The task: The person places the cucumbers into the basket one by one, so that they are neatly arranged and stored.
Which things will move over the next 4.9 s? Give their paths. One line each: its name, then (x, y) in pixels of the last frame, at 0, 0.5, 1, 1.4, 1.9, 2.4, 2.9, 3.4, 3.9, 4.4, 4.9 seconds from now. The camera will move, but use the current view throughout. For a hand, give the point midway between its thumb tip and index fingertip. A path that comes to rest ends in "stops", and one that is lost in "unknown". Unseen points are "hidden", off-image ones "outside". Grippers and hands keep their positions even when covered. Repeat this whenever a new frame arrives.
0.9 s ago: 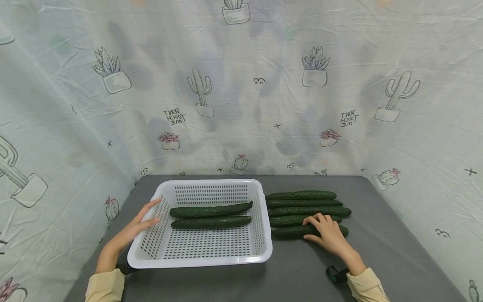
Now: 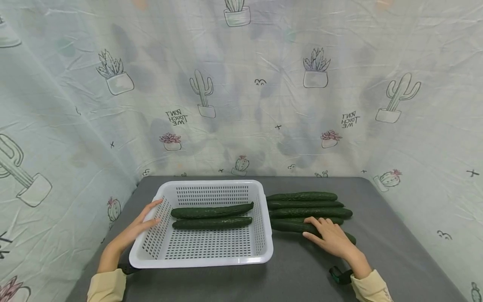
dark green cucumber: (314, 229) (317, 228) (320, 222) (322, 214) (315, 205) (292, 199) (267, 199) (245, 201) (231, 204) (217, 209) (208, 213)
right hand: (302, 230) (304, 231) (310, 224) (312, 216) (301, 208) (278, 201) (255, 201) (232, 204) (213, 205) (202, 208) (195, 213)

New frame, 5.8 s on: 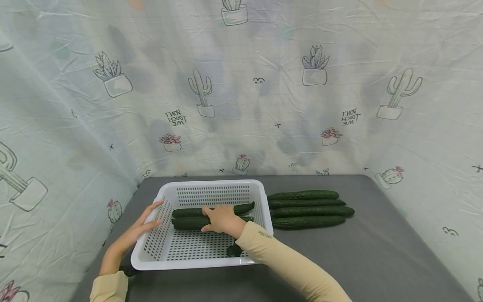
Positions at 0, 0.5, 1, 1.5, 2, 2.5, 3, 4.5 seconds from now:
dark green cucumber: (212, 223) (213, 225) (211, 229) (211, 234) stops
right hand: (199, 226) (201, 230) (201, 230) (205, 223) (210, 214) (221, 209) (238, 203) (283, 215)

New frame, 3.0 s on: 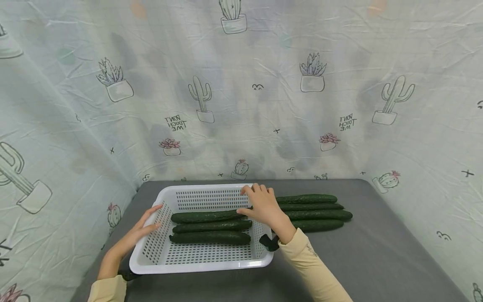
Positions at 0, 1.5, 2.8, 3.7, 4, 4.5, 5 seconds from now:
dark green cucumber: (306, 226) (306, 226) (306, 226) (308, 225) (309, 221) (312, 218) (314, 215)
right hand: (237, 205) (281, 218) (295, 229) (293, 225) (294, 223) (296, 219) (296, 215)

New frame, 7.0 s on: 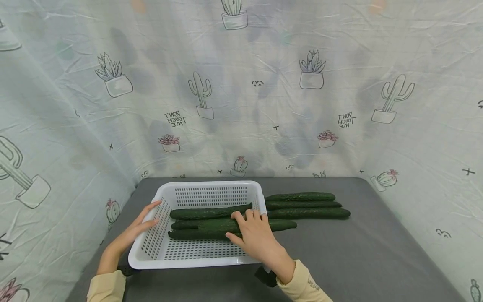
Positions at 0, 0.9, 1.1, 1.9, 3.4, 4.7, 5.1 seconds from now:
dark green cucumber: (248, 226) (213, 233) (210, 234) (210, 239) (210, 244) stops
right hand: (227, 229) (191, 236) (189, 238) (192, 243) (199, 232) (242, 219) (260, 215)

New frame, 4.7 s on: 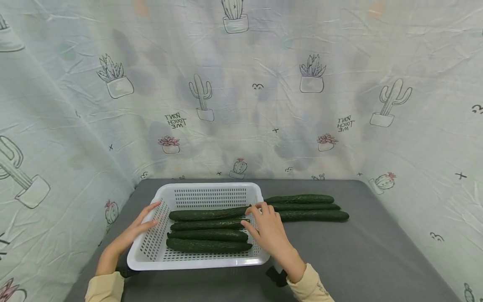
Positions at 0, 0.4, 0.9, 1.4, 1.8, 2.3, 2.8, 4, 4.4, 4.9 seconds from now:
long dark green cucumber: (308, 216) (308, 216) (308, 216) (308, 216) (308, 216) (307, 216) (307, 216) (314, 208) (316, 207) (307, 208)
right hand: (241, 221) (259, 217) (279, 217) (289, 215) (295, 213) (299, 217) (299, 218) (298, 208) (297, 207) (287, 208)

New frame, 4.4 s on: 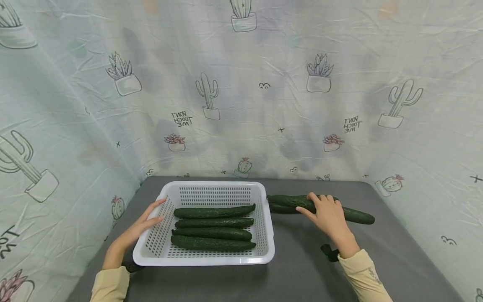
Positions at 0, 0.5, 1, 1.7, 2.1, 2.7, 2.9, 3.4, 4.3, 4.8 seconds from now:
long dark green cucumber: (321, 207) (313, 208) (296, 213) (260, 225) (241, 231) (226, 235) (219, 237) (211, 237) (209, 243) (209, 242)
right hand: (301, 207) (292, 208) (275, 215) (243, 228) (224, 234) (211, 237) (205, 237) (197, 241) (199, 243) (201, 238)

